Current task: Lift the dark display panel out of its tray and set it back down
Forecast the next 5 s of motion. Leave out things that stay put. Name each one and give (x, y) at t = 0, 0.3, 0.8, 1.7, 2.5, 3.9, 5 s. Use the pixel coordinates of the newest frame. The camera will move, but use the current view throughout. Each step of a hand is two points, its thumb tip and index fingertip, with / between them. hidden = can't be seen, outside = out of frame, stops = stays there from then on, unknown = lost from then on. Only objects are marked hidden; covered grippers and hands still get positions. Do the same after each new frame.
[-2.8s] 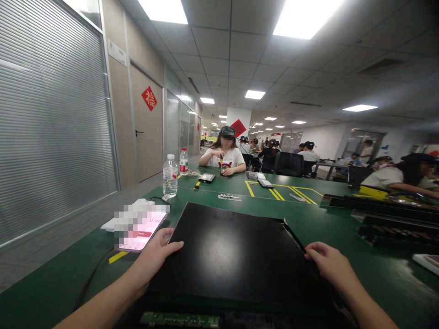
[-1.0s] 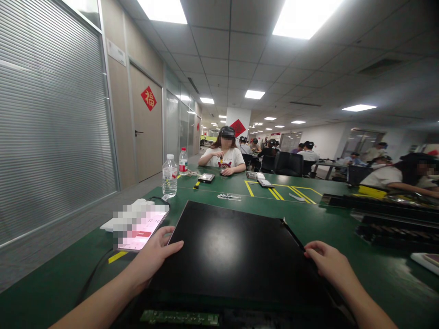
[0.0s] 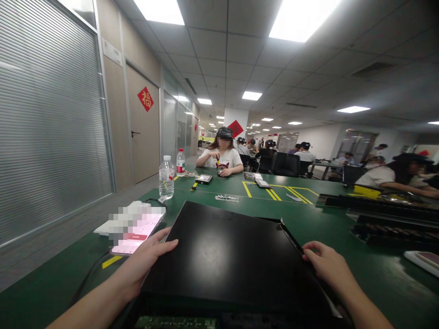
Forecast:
dark display panel: (232, 249) (232, 249) (232, 250) (231, 254) stops
left hand: (182, 239)/(182, 225) (182, 240)/(182, 226) (183, 241)/(182, 228) (180, 246)/(177, 233) (173, 253)/(173, 235) (146, 313)/(181, 277) (154, 263)/(172, 253)

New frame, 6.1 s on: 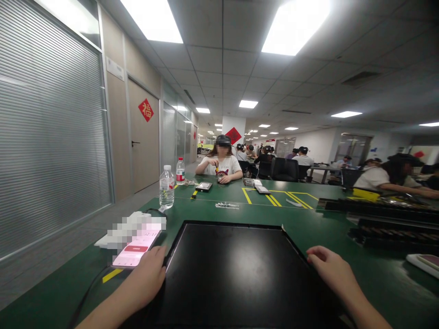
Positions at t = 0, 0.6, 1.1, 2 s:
dark display panel: (232, 266) (232, 266) (234, 253) (233, 260)
black frame tray with circuit board: (232, 271) (232, 271) (234, 258) (233, 269)
left hand: (164, 266)/(170, 251) (167, 252)/(174, 248) (173, 240)/(175, 235) unknown

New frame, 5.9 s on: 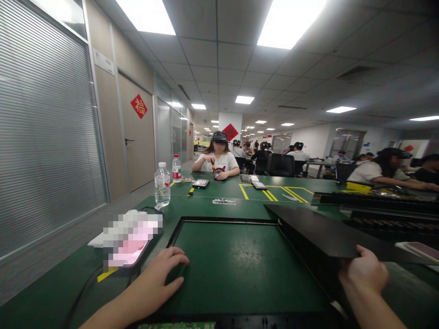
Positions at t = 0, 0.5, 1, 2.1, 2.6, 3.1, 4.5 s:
dark display panel: hidden (331, 230) (326, 231) (311, 222) hidden hidden (222, 244)
left hand: (180, 278)/(190, 267) (181, 280)/(190, 269) (180, 281)/(190, 270) (175, 278)/(186, 266) (175, 270)/(184, 260) (168, 247)/(171, 224) (167, 237)/(168, 226)

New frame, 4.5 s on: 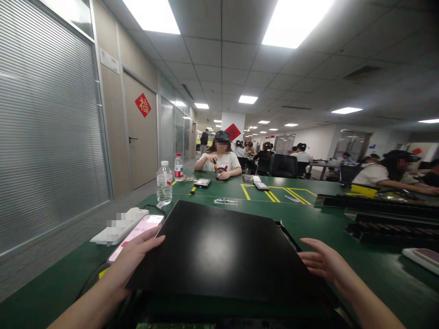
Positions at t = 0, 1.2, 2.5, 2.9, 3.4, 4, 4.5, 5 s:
dark display panel: (225, 247) (232, 257) (232, 257) (232, 260) stops
left hand: (169, 237)/(169, 227) (183, 246)/(183, 237) (176, 243)/(176, 233) (175, 251)/(173, 238) (170, 260)/(170, 248) (168, 292)/(186, 260) (155, 317)/(183, 266) (153, 317)/(186, 270)
right hand: (305, 240)/(300, 240) (305, 246)/(304, 250) (314, 252)/(310, 255) (315, 251)/(311, 255) (309, 246)/(306, 252) (309, 250)/(306, 255) stops

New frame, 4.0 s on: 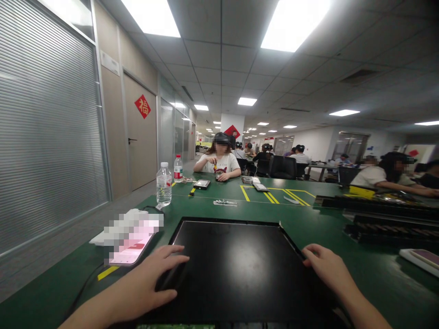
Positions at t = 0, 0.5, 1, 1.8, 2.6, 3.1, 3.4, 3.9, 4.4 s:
left hand: (169, 290)/(186, 259) (156, 314)/(183, 265) (155, 314)/(187, 269) (166, 262)/(177, 255) (158, 267)/(174, 259) (159, 263)/(175, 243) (158, 259)/(176, 237) (169, 243)/(170, 233) (178, 248)/(180, 236)
right hand: (305, 250)/(303, 255) (304, 248)/(302, 253) (305, 249)/(304, 255) (306, 250)/(303, 254) (309, 250)/(305, 254) (311, 261)/(306, 256) stops

